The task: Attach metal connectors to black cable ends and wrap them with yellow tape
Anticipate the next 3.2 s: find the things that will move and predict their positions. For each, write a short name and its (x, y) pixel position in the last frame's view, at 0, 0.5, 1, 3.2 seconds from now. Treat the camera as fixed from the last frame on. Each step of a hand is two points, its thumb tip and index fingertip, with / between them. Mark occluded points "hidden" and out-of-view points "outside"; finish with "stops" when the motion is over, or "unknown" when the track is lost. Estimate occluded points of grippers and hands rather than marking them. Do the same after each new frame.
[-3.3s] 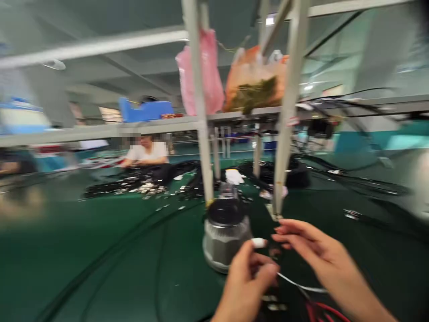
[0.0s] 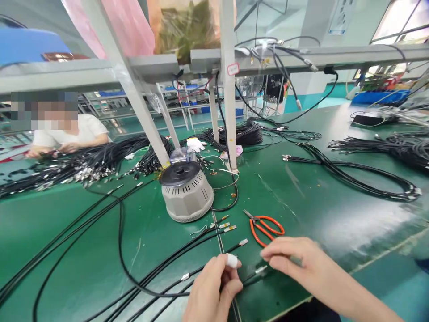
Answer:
black cable with metal connector: (235, 247) (237, 247) (233, 236) hidden
black cable with metal connector: (253, 277) (245, 286) (245, 286) hidden
right hand: (269, 258)/(263, 262) (251, 241)/(244, 246) (237, 228)/(236, 230) (203, 206)/(200, 184)

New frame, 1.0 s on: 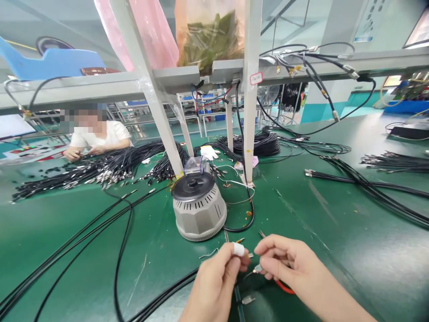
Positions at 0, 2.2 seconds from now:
right hand: (259, 259)/(256, 260) (221, 230)/(218, 201)

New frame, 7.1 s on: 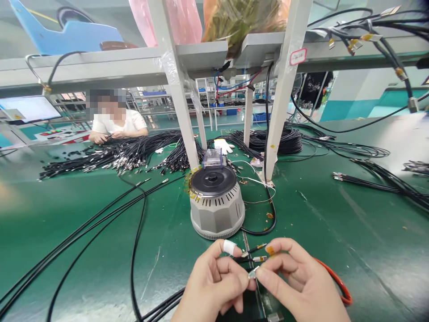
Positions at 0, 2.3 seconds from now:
black cable with metal connector: (251, 276) (249, 264)
small piece of yellow tape: (270, 250) (255, 269)
left hand: (251, 275)/(241, 259) (251, 262)/(240, 263)
right hand: (259, 264)/(267, 251) (253, 271)/(252, 281)

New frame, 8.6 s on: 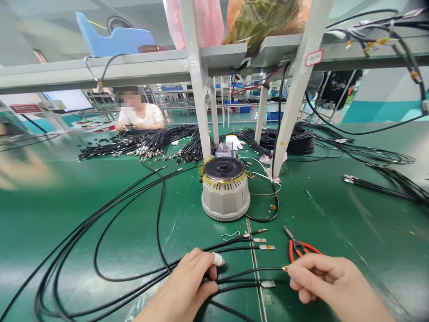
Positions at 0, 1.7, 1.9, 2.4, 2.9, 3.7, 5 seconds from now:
black cable with metal connector: (265, 269) (275, 285) (266, 277) stops
black cable with yellow-taped connector: (261, 248) (261, 248) (261, 248) (262, 247) (266, 254) (264, 261) (265, 263)
left hand: (208, 280)/(213, 283) (276, 279)/(275, 278) (254, 255)/(257, 258) (260, 248)/(267, 239) (264, 245)/(262, 242) (264, 250)/(259, 249) (265, 251)/(258, 247)
right hand: (286, 264)/(289, 285) (287, 271)/(292, 302) (294, 249)/(295, 270) (276, 238)/(277, 251) (274, 236)/(282, 256) (273, 252)/(274, 260) (276, 249)/(277, 273)

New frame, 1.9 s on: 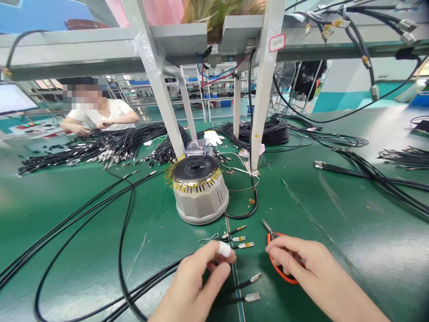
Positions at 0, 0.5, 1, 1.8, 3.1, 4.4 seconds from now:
black cable with yellow-taped connector: (241, 246) (242, 248) (244, 256) (242, 265) stops
left hand: (229, 263)/(234, 265) (238, 251)/(244, 240) (239, 250)/(239, 245) (238, 256)/(235, 255) (239, 258)/(235, 252) (239, 257)/(236, 247)
right hand: (270, 247)/(273, 267) (253, 237)/(255, 250) (250, 238)/(259, 257) (249, 256)/(251, 263) (250, 253)/(254, 277) (253, 264)/(252, 272)

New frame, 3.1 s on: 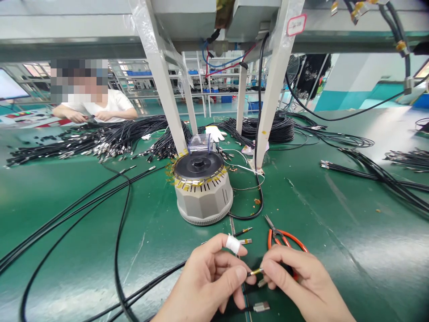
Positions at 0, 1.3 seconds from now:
right hand: (262, 260)/(264, 285) (264, 272)/(261, 279)

